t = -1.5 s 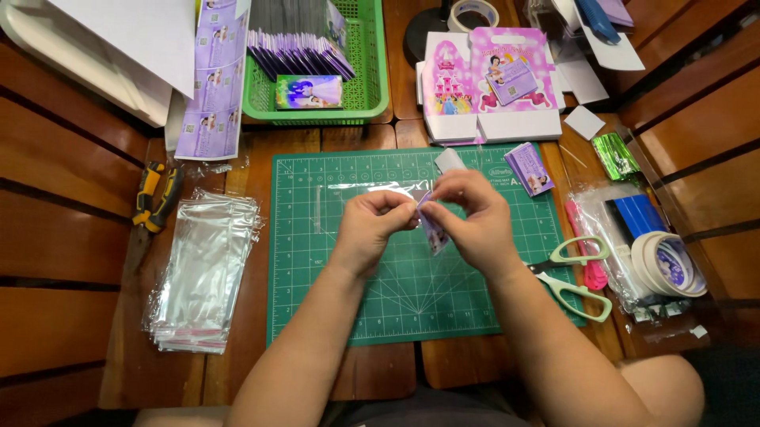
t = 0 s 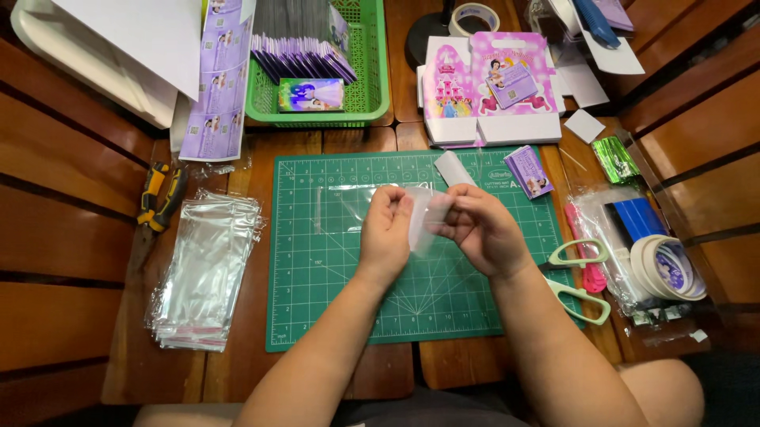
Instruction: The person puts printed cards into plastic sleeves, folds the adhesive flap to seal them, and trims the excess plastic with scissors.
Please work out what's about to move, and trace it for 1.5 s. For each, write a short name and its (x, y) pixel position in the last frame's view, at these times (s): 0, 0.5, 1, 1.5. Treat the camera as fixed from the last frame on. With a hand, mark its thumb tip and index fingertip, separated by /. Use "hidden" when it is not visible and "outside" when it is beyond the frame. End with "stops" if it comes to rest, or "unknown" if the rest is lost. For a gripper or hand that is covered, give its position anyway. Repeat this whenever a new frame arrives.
purple printed folded card: (427, 221) (478, 226) (593, 241) (579, 242)
left hand: (404, 197)/(406, 198) (447, 217)/(437, 205) (477, 204)/(467, 151) (489, 204)/(498, 161)
right hand: (461, 198)/(448, 198) (481, 238)/(493, 219) (600, 250)/(611, 239) (590, 251)/(595, 225)

